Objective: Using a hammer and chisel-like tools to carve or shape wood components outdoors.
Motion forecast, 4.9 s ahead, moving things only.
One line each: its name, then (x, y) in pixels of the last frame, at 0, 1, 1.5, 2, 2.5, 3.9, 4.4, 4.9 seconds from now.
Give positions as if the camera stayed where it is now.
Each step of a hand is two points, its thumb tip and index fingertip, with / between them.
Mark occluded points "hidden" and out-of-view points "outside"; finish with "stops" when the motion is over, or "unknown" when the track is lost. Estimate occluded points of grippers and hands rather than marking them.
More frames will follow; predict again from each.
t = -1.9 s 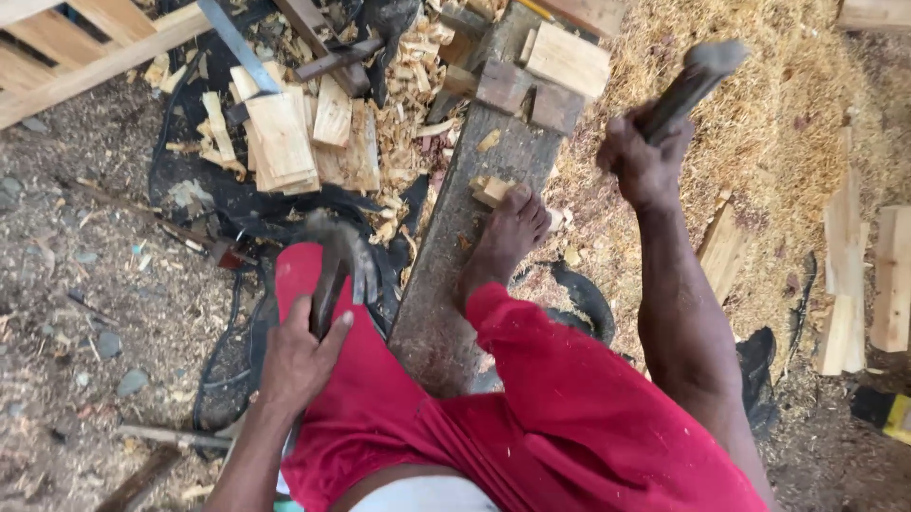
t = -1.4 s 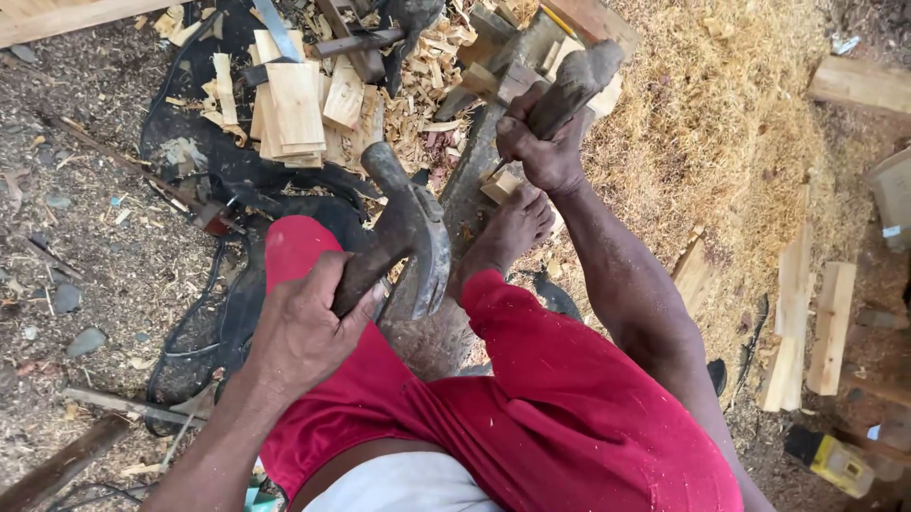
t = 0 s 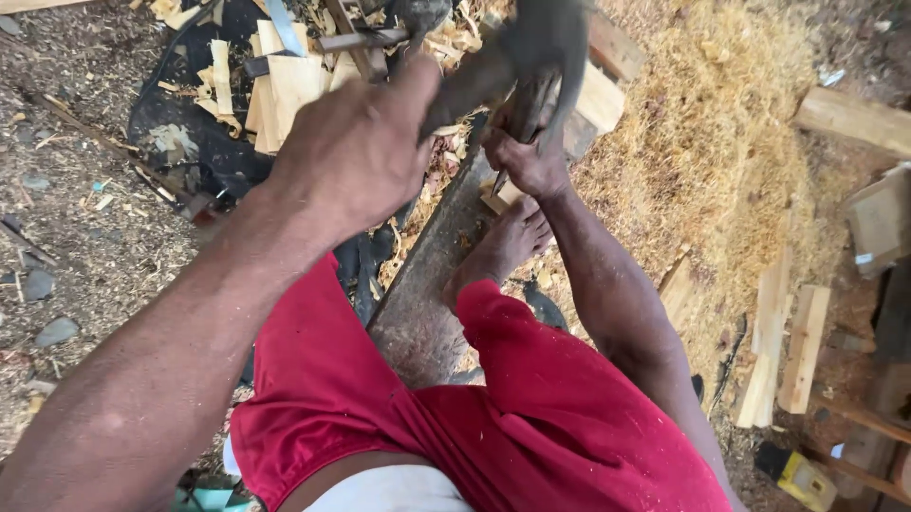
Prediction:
claw hammer: (463, 88) (449, 151) (504, 154) (334, 265) (351, 277) (338, 277) (336, 271) (362, 259)
wooden-handled chisel: (524, 117) (591, 124) (634, 144) (667, 159) (566, 223) (501, 173) (663, 141) (636, 136)
small wooden workpiece: (500, 195) (500, 195) (500, 195) (500, 195) (500, 195) (525, 238) (645, 150) (609, 152)
left hand: (424, 137)/(417, 93) (414, 197)/(407, 152) (445, 157)/(481, 121) (342, 297)/(315, 290) (355, 305)/(332, 291) (348, 304)/(321, 293) (351, 300)/(322, 290) (373, 287)/(347, 271)
right hand: (492, 133)/(501, 133) (518, 152)/(528, 140) (531, 174)/(531, 160) (641, 148)/(634, 164) (535, 230)/(547, 208) (489, 201)/(488, 155) (621, 161)/(637, 143) (609, 154)/(621, 143)

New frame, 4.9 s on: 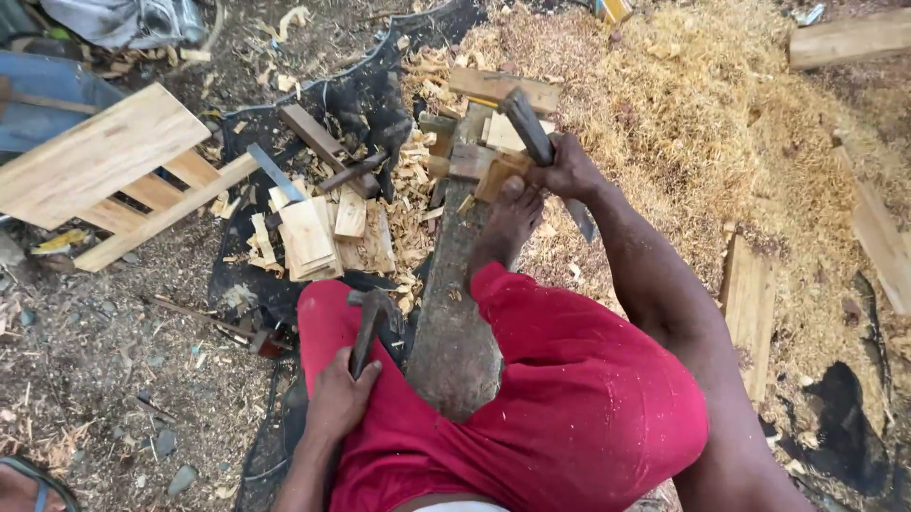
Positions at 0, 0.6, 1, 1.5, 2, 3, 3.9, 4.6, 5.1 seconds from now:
claw hammer: (363, 341) (364, 347) (363, 354) (364, 356) (361, 357) (402, 141) (542, 65) (370, 147) (341, 202)
wooden-handled chisel: (541, 149) (529, 149) (606, 93) (605, 94) (600, 107) (570, 119) (568, 100) (587, 105) (504, 100)
left hand: (377, 360)/(357, 355) (375, 367)/(357, 361) (376, 375)/(357, 368) (375, 376)/(357, 372) (372, 376)/(354, 371) (411, 194)/(378, 179) (506, 102)/(511, 43) (367, 177)/(349, 173) (346, 241)/(321, 235)
right hand: (526, 174)/(534, 160) (515, 178)/(517, 162) (574, 90)/(576, 98) (585, 86)/(590, 86) (577, 103)/(584, 94) (537, 119)/(543, 127) (532, 110)/(539, 113) (625, 73)/(640, 57) (463, 105)/(484, 117)

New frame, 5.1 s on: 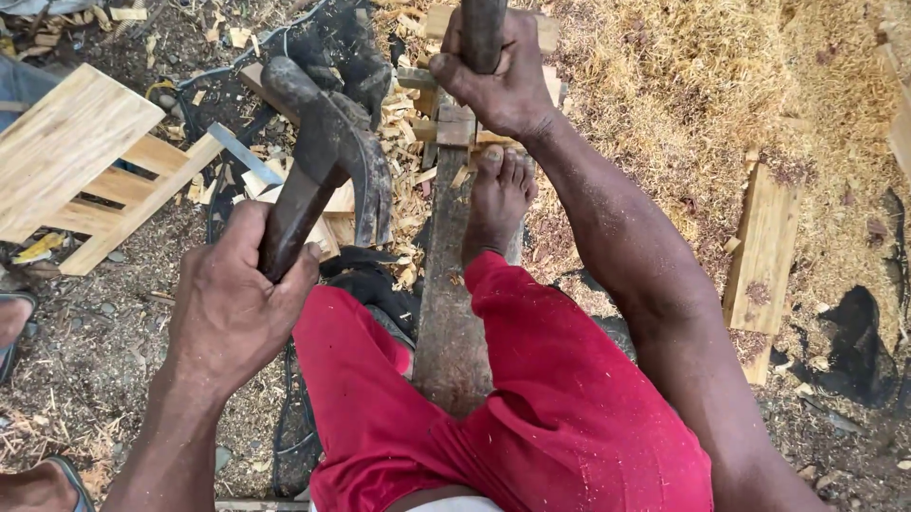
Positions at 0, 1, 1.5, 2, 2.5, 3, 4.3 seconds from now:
claw hammer: (299, 206) (296, 213) (409, 69) (412, 68) (423, 53) (298, 187) (319, 251)
wooden-handled chisel: (481, 50) (475, 62) (494, 67) (490, 67) (500, 66) (567, 42) (602, 75)
left hand: (312, 252)/(283, 248) (308, 251)/(278, 247) (381, 113)/(359, 50) (384, 114)/(362, 35) (392, 91)/(376, 16) (300, 228)/(286, 230) (335, 286)/(313, 282)
right hand: (431, 63)/(460, 74) (430, 78)/(454, 79) (452, 78)/(460, 67) (448, 82)/(467, 84) (455, 82)/(462, 55) (534, 11)/(552, 1) (584, 57)/(592, 52)

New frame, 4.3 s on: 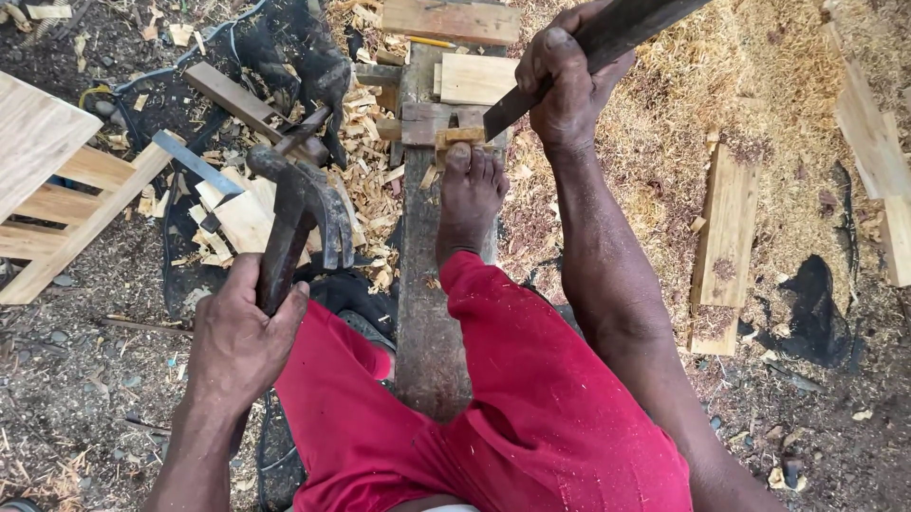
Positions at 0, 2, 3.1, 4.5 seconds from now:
claw hammer: (285, 249) (500, 45) (418, 353) (407, 342)
wooden-handled chisel: (576, 54) (537, 65) (482, 95) (518, 112)
left hand: (304, 286)/(280, 282) (446, 63)/(465, 4) (415, 376)/(401, 348) (432, 154)/(427, 121)
right hand: (557, 35)/(566, 29) (495, 47)/(496, 62) (449, 129)/(446, 111) (491, 143)/(492, 129)

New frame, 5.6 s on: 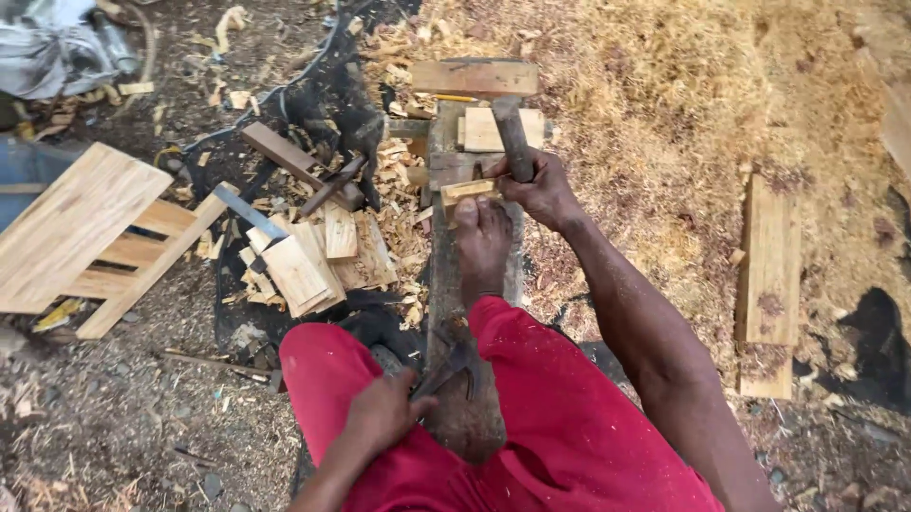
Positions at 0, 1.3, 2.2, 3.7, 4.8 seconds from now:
claw hammer: (431, 384) (345, 407) (343, 402) (146, 249) (309, 231)
wooden-handled chisel: (518, 154) (429, 116) (420, 121) (420, 126) (561, 112)
left hand: (434, 396)/(414, 380) (365, 432)/(342, 409) (363, 429)/(339, 407) (147, 341)/(145, 249) (307, 287)/(267, 201)
right hand: (496, 185)/(494, 175) (407, 139)/(418, 128) (397, 143)/(408, 135) (399, 158)/(411, 145) (551, 72)/(575, 56)

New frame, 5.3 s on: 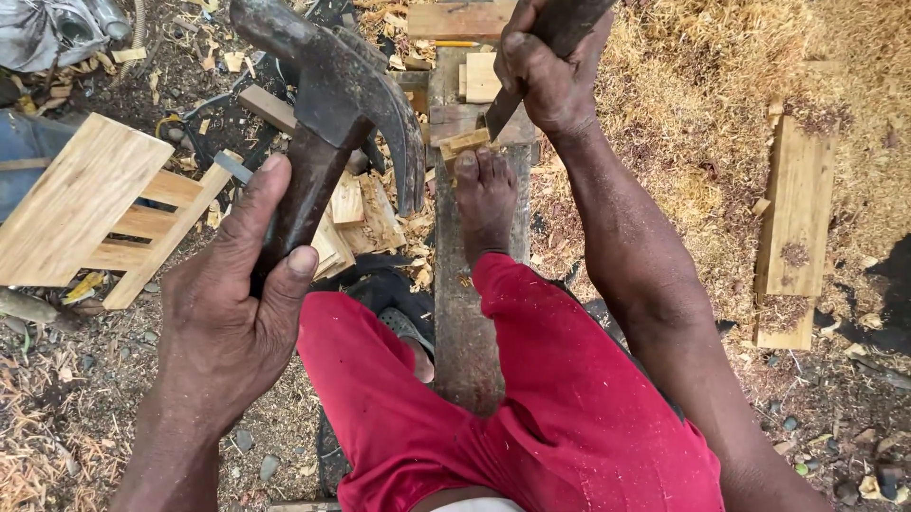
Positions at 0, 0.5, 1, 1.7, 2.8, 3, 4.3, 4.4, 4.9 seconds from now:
claw hammer: (302, 192) (305, 193) (313, 182) (384, 67) (291, 165) (332, 173) (460, 171) (454, 169) (445, 175)
wooden-handled chisel: (541, 50) (545, 52) (489, 52) (506, 59) (457, 39) (423, 54) (605, 12) (600, 15) (551, 36)
small wooden workpiece: (464, 142) (464, 142) (464, 142) (464, 142) (464, 142) (464, 142) (504, 153) (500, 151) (492, 148)
left hand: (316, 254)/(277, 166) (316, 249)/(281, 165) (318, 240)/(287, 156) (389, 121)/(381, 1) (327, 204)/(289, 188) (375, 170)/(339, 155) (497, 153)/(484, 155) (491, 153)/(481, 153) (477, 151)/(473, 155)
right hand: (512, 37)/(518, 43) (524, 39)/(535, 27) (460, 43)/(459, 48) (468, 72)/(475, 68) (419, 73)/(437, 45) (400, 84)/(407, 64) (564, 29)/(562, 13) (551, 33)/(561, 19) (514, 53)/(517, 49)

